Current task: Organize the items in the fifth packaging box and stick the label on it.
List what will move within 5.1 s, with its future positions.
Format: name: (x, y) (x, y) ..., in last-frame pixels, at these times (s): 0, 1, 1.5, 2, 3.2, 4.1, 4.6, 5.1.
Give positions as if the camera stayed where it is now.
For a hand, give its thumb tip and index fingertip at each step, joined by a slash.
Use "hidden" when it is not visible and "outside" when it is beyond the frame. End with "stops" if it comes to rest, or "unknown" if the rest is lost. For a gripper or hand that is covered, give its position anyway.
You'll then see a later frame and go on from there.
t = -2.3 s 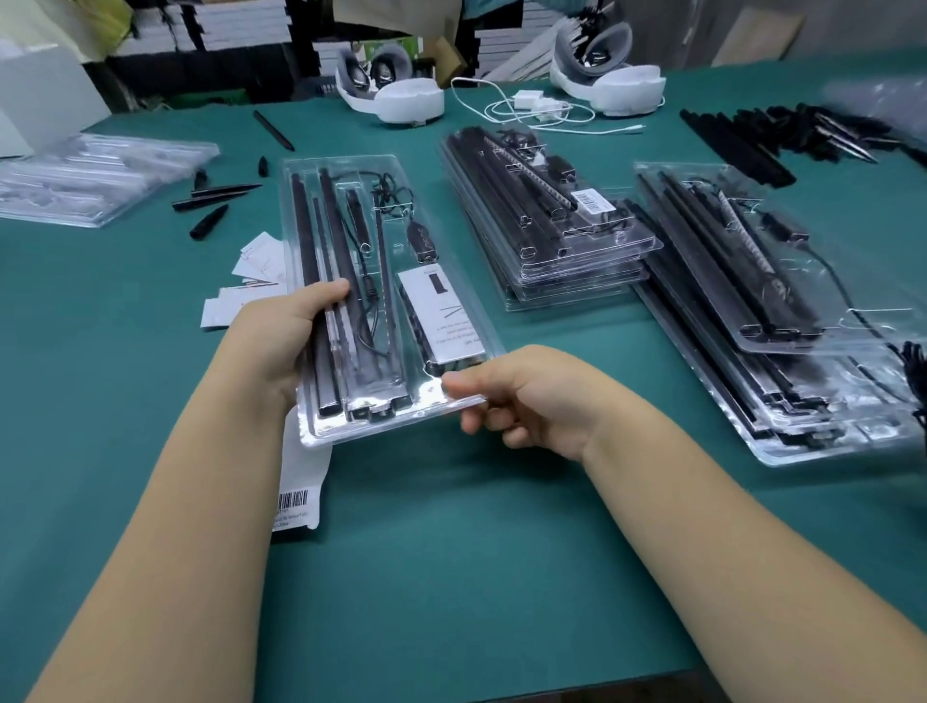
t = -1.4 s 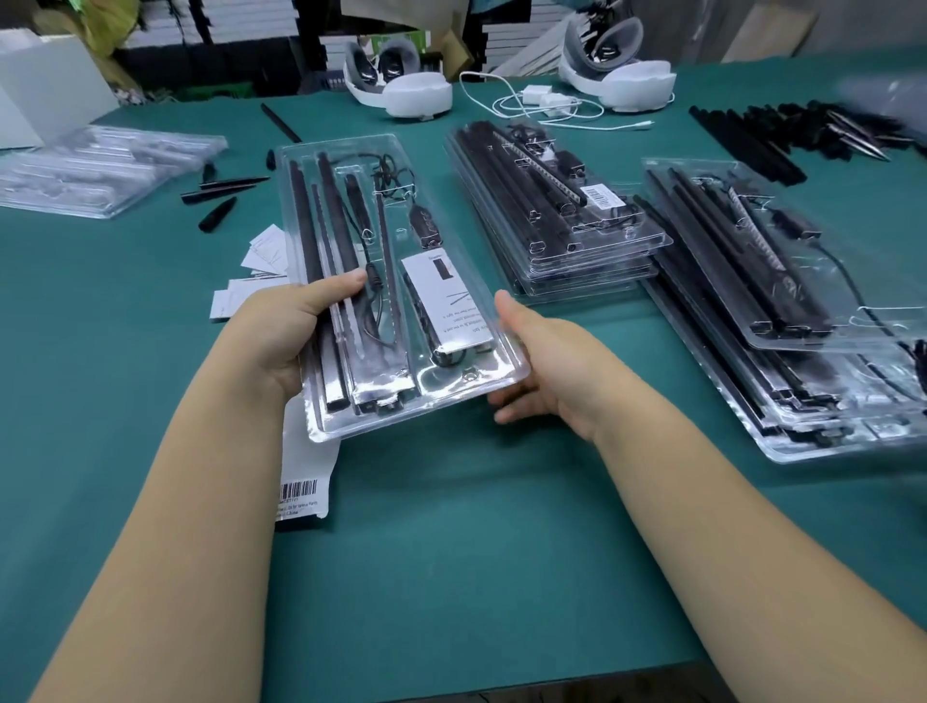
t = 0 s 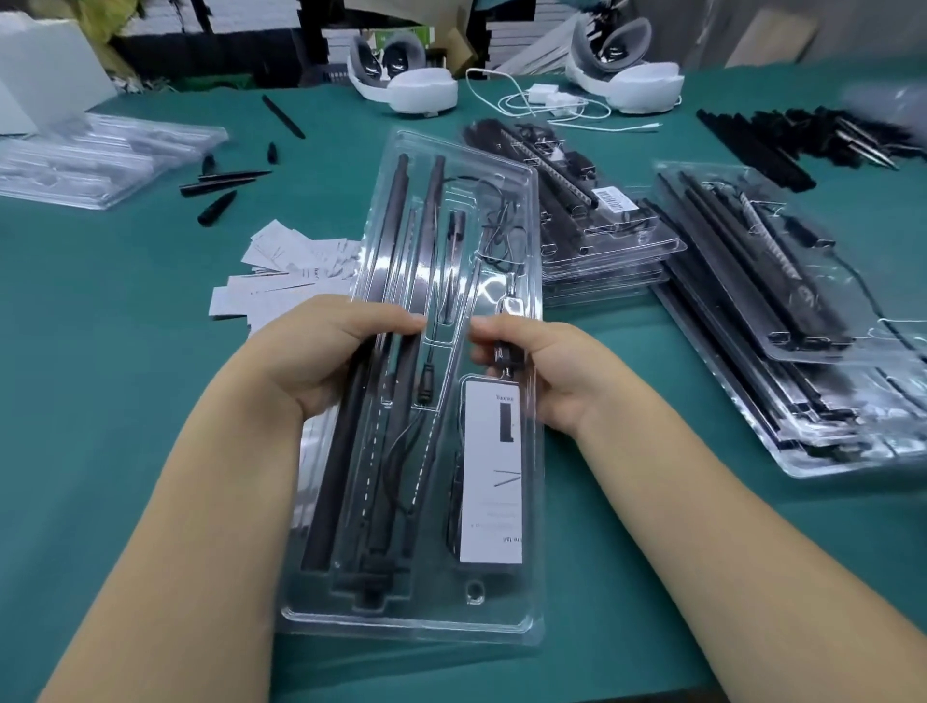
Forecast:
clear blister pack of black lamp parts: (432, 377) (457, 444) (477, 444) (429, 409) (452, 420) (460, 384) (519, 371) (408, 414)
left hand: (427, 325)/(424, 350) (352, 303)/(346, 306) (390, 303)/(378, 314) (387, 270)/(385, 303) (390, 268)/(380, 303) (369, 259)/(392, 282) (402, 253)/(436, 320) (374, 233)/(380, 262)
right hand: (463, 325)/(470, 333) (463, 339)/(462, 370) (497, 335)/(483, 364) (485, 351)/(476, 368) (474, 358)/(481, 362) (523, 290)/(485, 318) (530, 277)/(491, 277) (613, 297)/(602, 301)

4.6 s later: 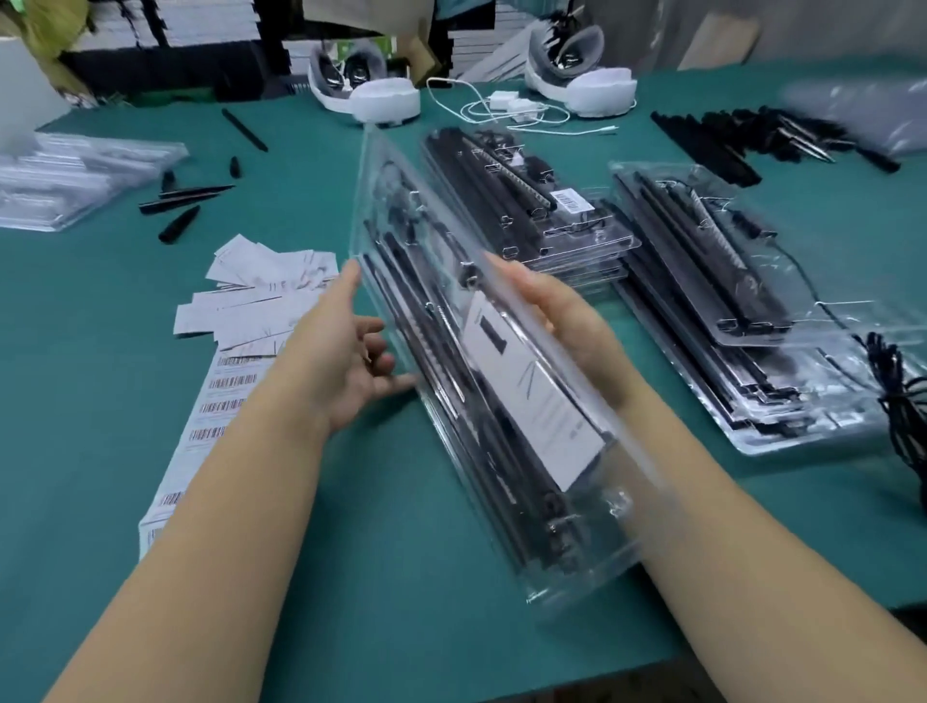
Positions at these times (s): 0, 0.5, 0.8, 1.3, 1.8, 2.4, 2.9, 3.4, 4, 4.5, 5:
clear blister pack of black lamp parts: (485, 370) (377, 417) (370, 412) (372, 410) (365, 414) (407, 429) (426, 430) (447, 479) (449, 471) (482, 411) (454, 427)
left hand: (365, 261)/(403, 324) (335, 242)/(342, 270) (328, 265)/(333, 275) (326, 269)/(334, 284) (323, 274)/(329, 290) (327, 284)/(332, 334) (338, 284)/(339, 316) (264, 282)/(278, 300) (262, 281)/(268, 296) (284, 336)/(264, 340) (315, 383)/(274, 365)
right hand: (487, 277)/(449, 280) (572, 293)/(562, 297) (733, 318)/(697, 300) (663, 311)/(668, 291) (631, 311)/(623, 323) (495, 352)/(489, 340) (452, 377)/(445, 356) (467, 439)/(435, 385) (472, 435)/(430, 385) (485, 365)/(501, 316) (469, 385)/(503, 311)

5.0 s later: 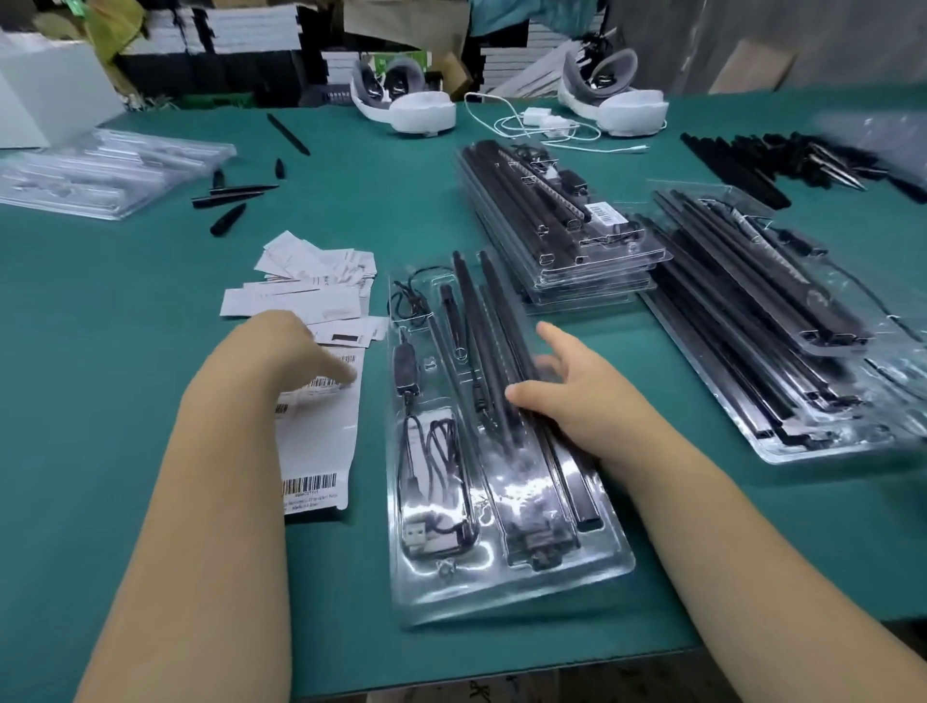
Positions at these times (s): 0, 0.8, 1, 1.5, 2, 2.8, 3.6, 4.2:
sheet of barcode labels: (316, 420) (307, 425) (315, 423) (317, 433) (310, 435) (304, 431) (304, 405) (322, 412)
white barcode sticker: (310, 490) (320, 475) (337, 467) (334, 480) (326, 478) (325, 470) (339, 396) (388, 300)
left hand: (354, 373)/(316, 354) (354, 379)/(331, 369) (365, 360)/(347, 357) (366, 396)/(362, 364) (367, 387)/(359, 363) (363, 389)/(361, 364) (357, 392)/(363, 364) (385, 326)/(381, 333)
right hand: (502, 383)/(535, 315) (505, 381)/(496, 364) (506, 381)/(494, 364) (347, 462)/(344, 425) (332, 476)/(337, 450) (352, 455)/(348, 459) (352, 403)/(351, 402) (412, 334)/(414, 315)

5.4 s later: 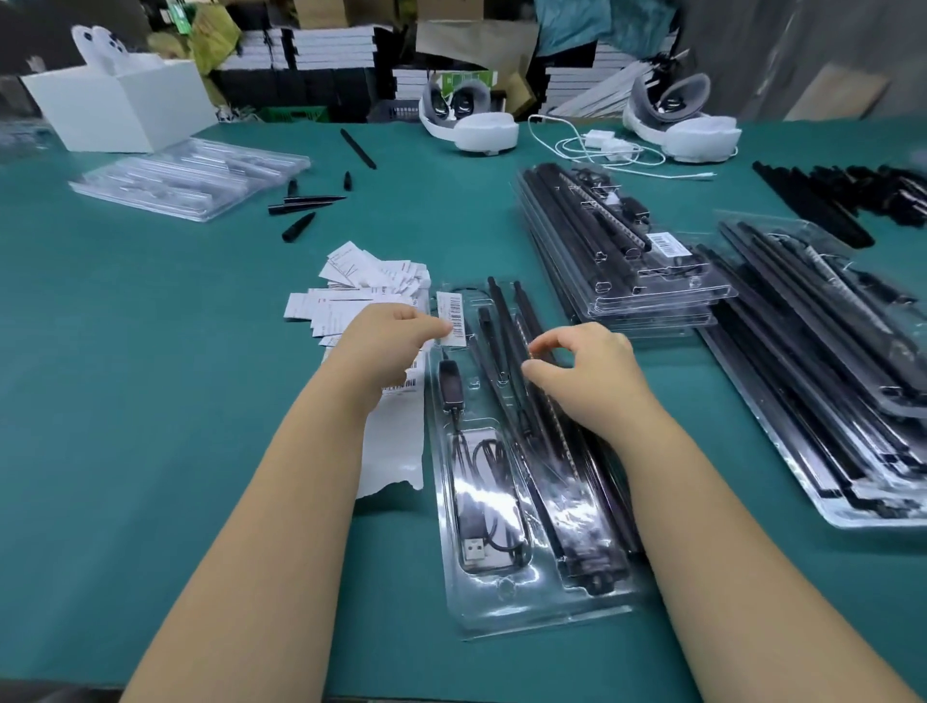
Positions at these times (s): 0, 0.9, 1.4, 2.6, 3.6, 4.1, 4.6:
clear blister pack of black lamp parts: (519, 442) (508, 460) (513, 480) (514, 481) (528, 501) stops
white barcode sticker: (452, 319) (445, 311) (465, 327) (462, 322) (462, 337) (463, 342) (465, 344)
left hand: (446, 324)/(436, 340) (439, 311)/(437, 330) (463, 327)/(460, 339) (471, 334)/(447, 335) (482, 351)/(442, 351) (466, 330)/(444, 348) (459, 325)/(441, 348)
right hand: (524, 362)/(522, 352) (506, 377)/(504, 363) (510, 387)/(490, 344) (506, 395)/(488, 350) (506, 411)/(490, 361) (505, 411)/(489, 362) (505, 412)/(495, 368)

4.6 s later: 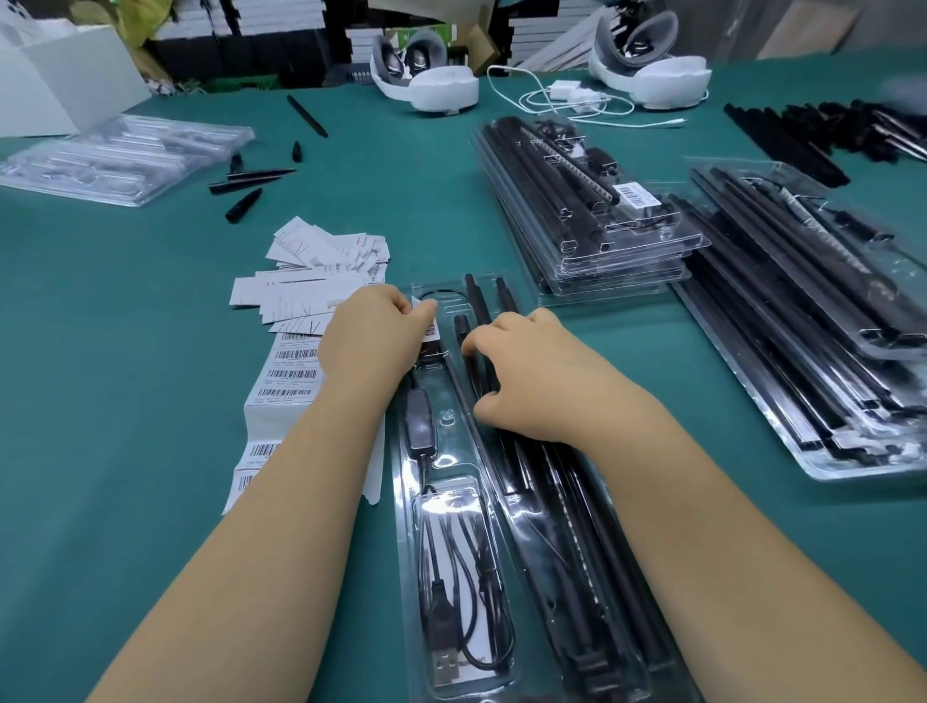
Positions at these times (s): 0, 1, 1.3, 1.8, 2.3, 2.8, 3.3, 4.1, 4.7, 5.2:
left hand: (421, 298)/(404, 325) (417, 295)/(402, 325) (413, 297)/(397, 321) (412, 290)/(385, 296) (411, 300)/(402, 291) (411, 310)/(408, 292) (398, 291)/(381, 282) (447, 320)/(397, 284) (447, 306)/(401, 276) (436, 297)/(388, 270)
right hand: (473, 388)/(460, 342) (472, 391)/(457, 339) (472, 389)/(459, 342) (472, 389)/(456, 338) (471, 390)/(456, 341) (472, 389)/(456, 338) (471, 388)/(457, 336) (475, 386)/(457, 335) (493, 356)/(524, 341) (518, 309)/(530, 319)

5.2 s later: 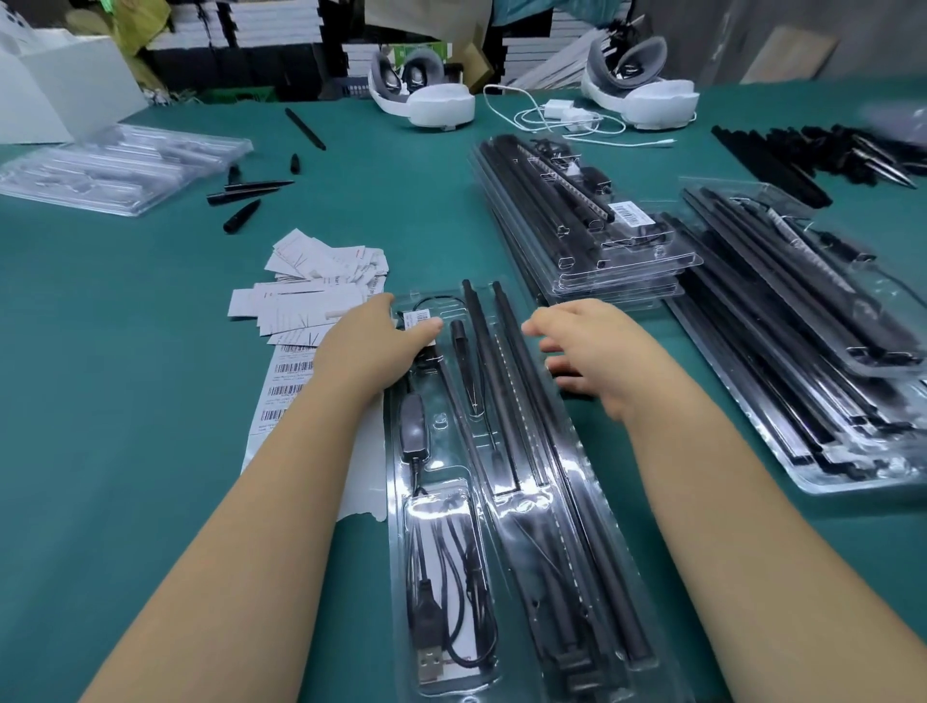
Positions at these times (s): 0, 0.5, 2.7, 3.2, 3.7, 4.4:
clear blister pack of black lamp parts: (495, 483) (501, 463) (567, 262) (472, 294) (383, 370) (491, 260)
white barcode sticker: (419, 325) (412, 310) (681, 209) (494, 224) (452, 365) (545, 297)
left hand: (436, 311)/(388, 283) (428, 296)/(383, 286) (451, 243)/(427, 274) (338, 250)/(359, 248) (318, 250)/(336, 257) (431, 264)/(466, 275)
right hand: (517, 324)/(529, 334) (489, 358)/(505, 303) (599, 248)/(570, 266) unknown

